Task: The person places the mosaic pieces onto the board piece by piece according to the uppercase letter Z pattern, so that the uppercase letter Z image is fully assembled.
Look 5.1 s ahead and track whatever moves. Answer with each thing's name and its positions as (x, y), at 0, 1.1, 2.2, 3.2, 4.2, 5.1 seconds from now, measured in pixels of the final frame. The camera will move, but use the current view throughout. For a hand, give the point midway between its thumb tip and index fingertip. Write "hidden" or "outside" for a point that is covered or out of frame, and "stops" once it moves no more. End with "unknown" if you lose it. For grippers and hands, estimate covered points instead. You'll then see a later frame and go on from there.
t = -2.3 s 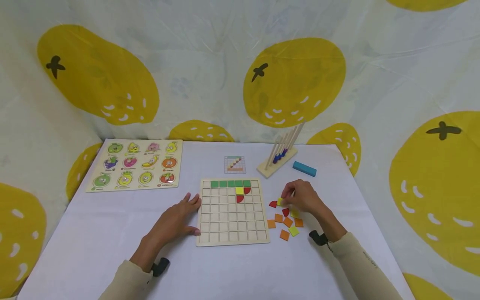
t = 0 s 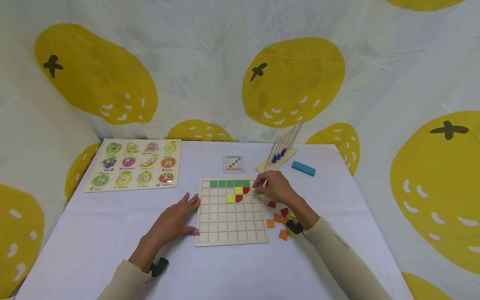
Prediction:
red quarter-circle tile: (272, 204) (273, 202) (239, 199) (230, 207) stops
right hand: (258, 191) (277, 204) (244, 203) (236, 206) (290, 205) (297, 212)

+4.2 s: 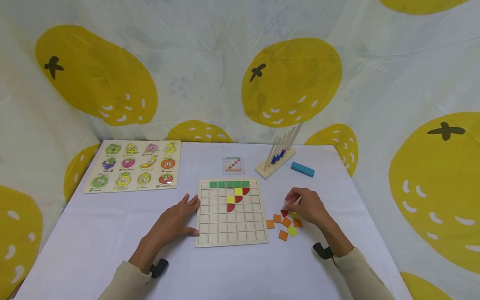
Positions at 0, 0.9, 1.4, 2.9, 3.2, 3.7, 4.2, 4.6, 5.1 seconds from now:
yellow square tile: (293, 214) (293, 213) (275, 203) (222, 208) stops
right hand: (290, 205) (296, 212) (280, 203) (227, 207) (238, 204) (273, 205) (289, 211) (288, 214) (282, 209)

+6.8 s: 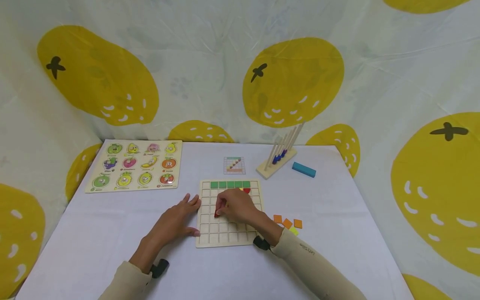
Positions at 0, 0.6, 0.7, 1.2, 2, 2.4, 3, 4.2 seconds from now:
yellow square tile: (294, 231) (294, 231) (294, 231) (294, 231) (294, 231) (294, 231) (291, 231) (264, 220)
right hand: (222, 213) (225, 217) (226, 217) (226, 215) (280, 216) (299, 231) (297, 233) (270, 219)

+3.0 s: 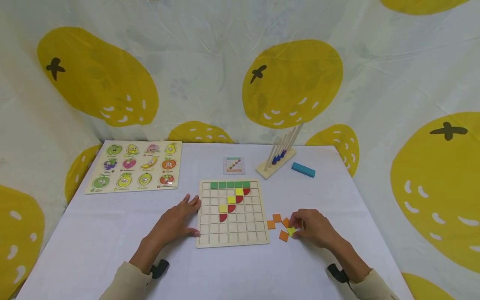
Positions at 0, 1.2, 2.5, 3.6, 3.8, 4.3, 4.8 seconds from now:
yellow square tile: (291, 231) (264, 220) (214, 217) stops
right hand: (297, 233) (270, 219) (218, 217) (264, 211) (279, 209) (281, 217) (282, 216)

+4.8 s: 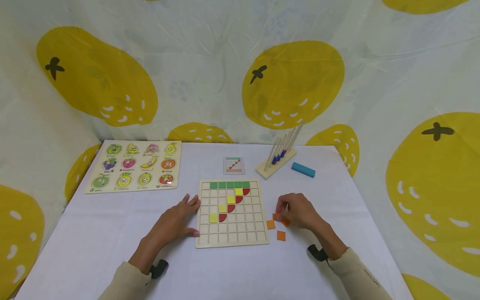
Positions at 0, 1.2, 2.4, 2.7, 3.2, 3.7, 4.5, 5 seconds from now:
orange square tile: (276, 217) (218, 223) (213, 228) stops
orange square tile: (271, 225) (271, 225) (271, 225) (271, 225) (271, 225) (272, 225) (240, 219) (223, 221)
right hand: (282, 217) (224, 224) (234, 225) (258, 222) (276, 227) (278, 226) (245, 219) (228, 222)

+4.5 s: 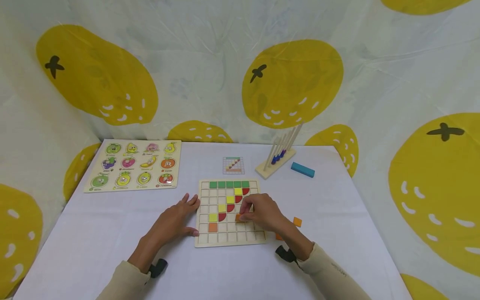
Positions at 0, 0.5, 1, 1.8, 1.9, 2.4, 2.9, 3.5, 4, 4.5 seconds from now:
orange square tile: (239, 218) (223, 221) (221, 227) stops
orange square tile: (279, 237) (279, 237) (279, 237) (279, 237) (279, 237) (280, 236) (279, 236) (266, 227) (237, 220) (231, 224)
right hand: (245, 219) (228, 222) (226, 227) (267, 221) (274, 223) (286, 238) (285, 240) (271, 227) (242, 222) (234, 223)

